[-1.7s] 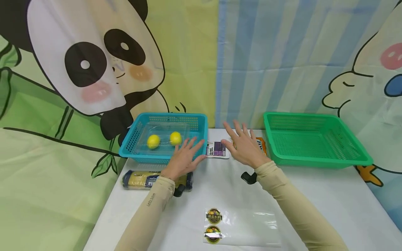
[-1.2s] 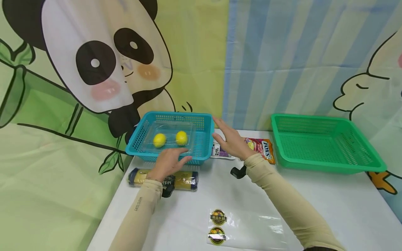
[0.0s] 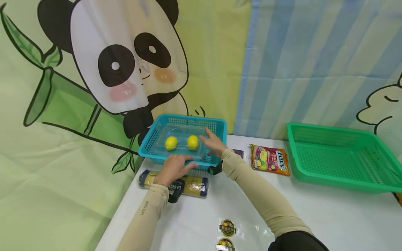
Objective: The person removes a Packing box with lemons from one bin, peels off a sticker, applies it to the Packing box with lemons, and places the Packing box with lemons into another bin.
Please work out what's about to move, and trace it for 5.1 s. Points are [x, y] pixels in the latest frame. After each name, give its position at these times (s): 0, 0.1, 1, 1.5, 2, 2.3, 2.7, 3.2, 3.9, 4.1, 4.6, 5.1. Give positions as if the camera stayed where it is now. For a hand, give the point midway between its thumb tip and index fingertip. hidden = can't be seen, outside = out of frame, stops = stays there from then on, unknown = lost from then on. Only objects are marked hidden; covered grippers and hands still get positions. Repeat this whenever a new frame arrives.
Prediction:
clear plastic box with lemons: [181, 141] [181, 141] [181, 140] [183, 141] [183, 139] [185, 134] [193, 127] [217, 122] [244, 136] [249, 140] [259, 155] [258, 173]
right hand: [201, 131] [200, 132] [199, 136] [200, 137] [201, 136] [205, 131] [215, 124] [242, 120] [273, 132] [277, 139] [289, 156] [288, 174]

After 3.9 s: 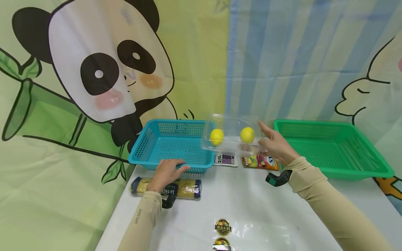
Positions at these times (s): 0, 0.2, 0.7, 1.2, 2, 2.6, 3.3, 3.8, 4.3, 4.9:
clear plastic box with lemons: [232, 135] [237, 139] [248, 153] [248, 170] [248, 181] stops
glossy sticker backing sheet: [252, 237] [252, 237] [252, 237] [252, 237] [252, 237] [252, 237] [252, 237] [252, 237] [252, 237] [255, 245]
right hand: [259, 130] [264, 135] [276, 151] [276, 169] [275, 179] [274, 180] [282, 172] [247, 198] [235, 214] [230, 226]

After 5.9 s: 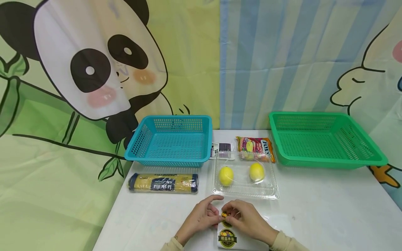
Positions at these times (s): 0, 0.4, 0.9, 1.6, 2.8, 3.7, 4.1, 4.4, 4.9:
round black and gold sticker: [226, 219] [230, 217] [230, 219] [233, 217] [240, 180] [237, 166] [240, 166] [241, 166] [243, 166]
glossy sticker backing sheet: [254, 236] [260, 227] [262, 226] [263, 223] [249, 223] stops
left hand: [222, 210] [224, 209] [223, 209] [223, 209] [229, 192] [233, 171] [235, 172] stops
right hand: [222, 217] [219, 218] [219, 221] [223, 221] [241, 176] [240, 167] [246, 167] [247, 168] [249, 169]

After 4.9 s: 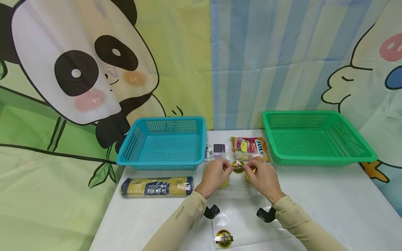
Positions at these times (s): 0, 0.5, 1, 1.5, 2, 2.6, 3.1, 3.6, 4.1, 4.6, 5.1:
left hand: [231, 170] [229, 169] [230, 171] [231, 167] [236, 172] [229, 171] [219, 164] [217, 169] [216, 169] [217, 172] [215, 173]
right hand: [244, 170] [245, 171] [246, 172] [245, 168] [239, 174] [245, 174] [266, 159] [298, 155] [300, 158] stops

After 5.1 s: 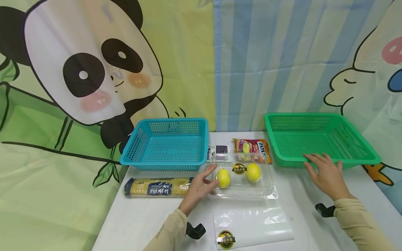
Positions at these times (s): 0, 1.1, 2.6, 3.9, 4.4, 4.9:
clear plastic box with lemons: [243, 175] [248, 162] [269, 139] [299, 128] [306, 128] [313, 128]
round black and gold sticker: [239, 169] [244, 155] [267, 131] [297, 120] [304, 120] [311, 120]
left hand: [217, 173] [220, 163] [241, 137] [271, 127] [279, 127] [286, 127]

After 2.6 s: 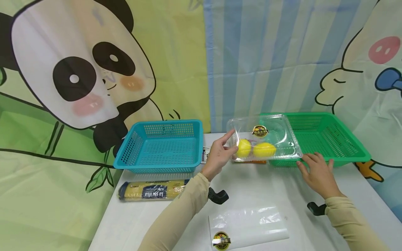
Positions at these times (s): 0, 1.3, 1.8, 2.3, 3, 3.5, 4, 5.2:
clear plastic box with lemons: [263, 139] [291, 127] [298, 128] [305, 127] [309, 130] [306, 133] [304, 135] [302, 138]
round black and gold sticker: [260, 131] [289, 120] [296, 120] [302, 120] [307, 123] [304, 126] [302, 129] [301, 132]
left hand: [235, 138] [264, 127] [272, 127] [278, 127] [284, 129] unknown

